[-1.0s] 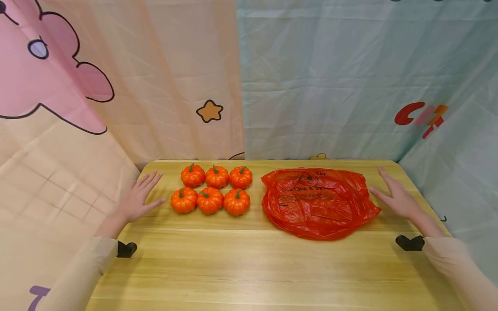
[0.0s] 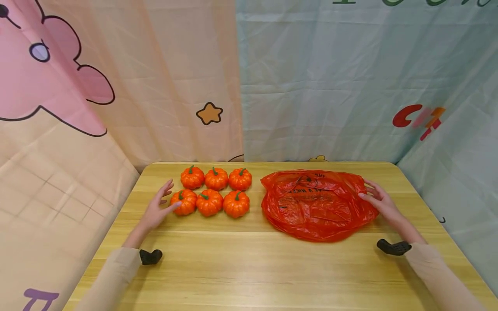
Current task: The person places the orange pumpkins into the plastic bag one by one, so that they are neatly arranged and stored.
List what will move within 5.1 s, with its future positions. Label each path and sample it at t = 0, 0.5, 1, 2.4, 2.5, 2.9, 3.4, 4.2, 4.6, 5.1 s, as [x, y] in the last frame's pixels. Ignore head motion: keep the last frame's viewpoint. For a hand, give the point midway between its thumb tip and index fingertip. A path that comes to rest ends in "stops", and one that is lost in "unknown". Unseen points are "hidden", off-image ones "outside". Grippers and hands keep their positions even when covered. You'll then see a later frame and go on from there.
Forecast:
small orange pumpkin: [184, 202] [184, 202] [183, 202] [181, 202] [180, 201] [179, 196] [187, 190] [223, 187] [247, 184] [274, 183]
left hand: [172, 192] [181, 197] [182, 200] [178, 201] [178, 200] [176, 195] [185, 188] [224, 186] [248, 184] [275, 183]

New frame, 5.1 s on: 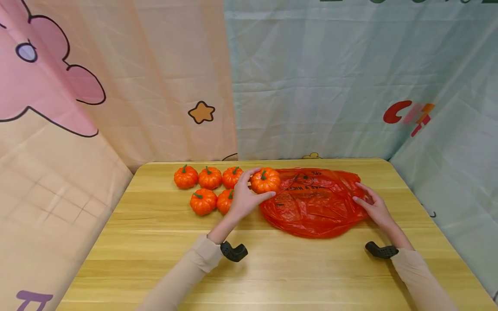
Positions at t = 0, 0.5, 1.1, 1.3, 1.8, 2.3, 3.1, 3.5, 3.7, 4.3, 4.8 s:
small orange pumpkin: [265, 181] [289, 181] [312, 180] [317, 181] [323, 179] [327, 182] [329, 185] stops
left hand: [267, 181] [291, 179] [314, 178] [319, 180] [325, 177] [329, 181] [330, 184] [330, 184] [331, 184] [325, 178] [311, 170]

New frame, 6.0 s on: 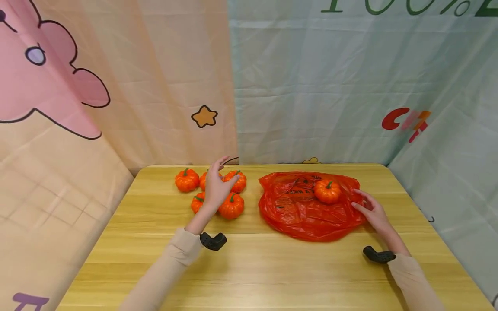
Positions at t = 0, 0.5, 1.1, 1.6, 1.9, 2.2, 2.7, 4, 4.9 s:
small orange pumpkin: [187, 181] [187, 181] [187, 181] [187, 181] [187, 181] [187, 181] [188, 179] [186, 179] [197, 168]
left hand: [232, 166] [198, 171] [178, 175] [177, 175] [180, 175] [181, 175] [183, 178] [183, 177] [194, 166]

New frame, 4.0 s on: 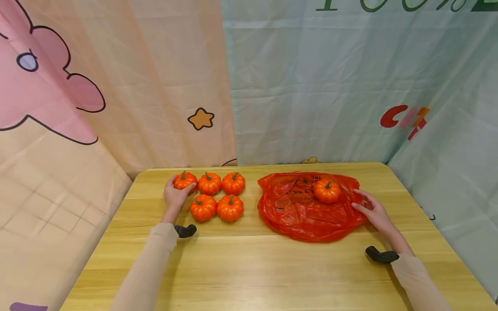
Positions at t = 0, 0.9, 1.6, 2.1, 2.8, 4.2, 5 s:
small orange pumpkin: [184, 182] [195, 171] [240, 171] [269, 175] [299, 182] [303, 188] [304, 190]
left hand: [182, 180] [192, 169] [238, 168] [269, 172] [301, 179] [304, 186] [301, 190]

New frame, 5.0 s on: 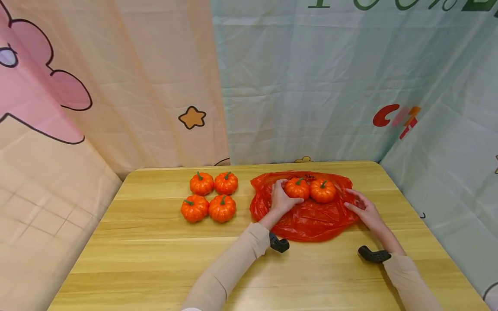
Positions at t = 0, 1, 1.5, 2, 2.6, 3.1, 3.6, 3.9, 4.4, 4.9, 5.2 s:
left hand: [294, 190] [294, 187] [285, 182] [265, 182] [234, 182] [210, 185] [191, 191] [187, 196] [189, 203] stops

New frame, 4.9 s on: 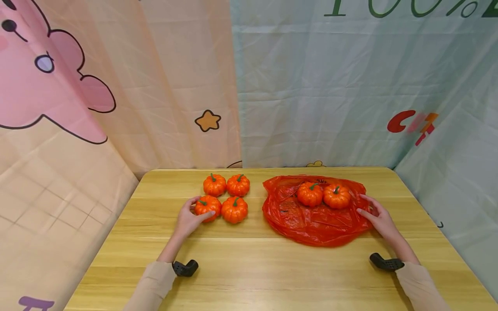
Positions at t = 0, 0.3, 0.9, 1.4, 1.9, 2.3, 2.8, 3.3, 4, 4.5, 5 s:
small orange pumpkin: [208, 208] [207, 208] [207, 208] [207, 208] [211, 203] [227, 198] [254, 195] [273, 193] [290, 190] stops
left hand: [204, 205] [204, 205] [204, 206] [202, 206] [206, 201] [223, 197] [249, 193] [269, 191] [289, 187] stops

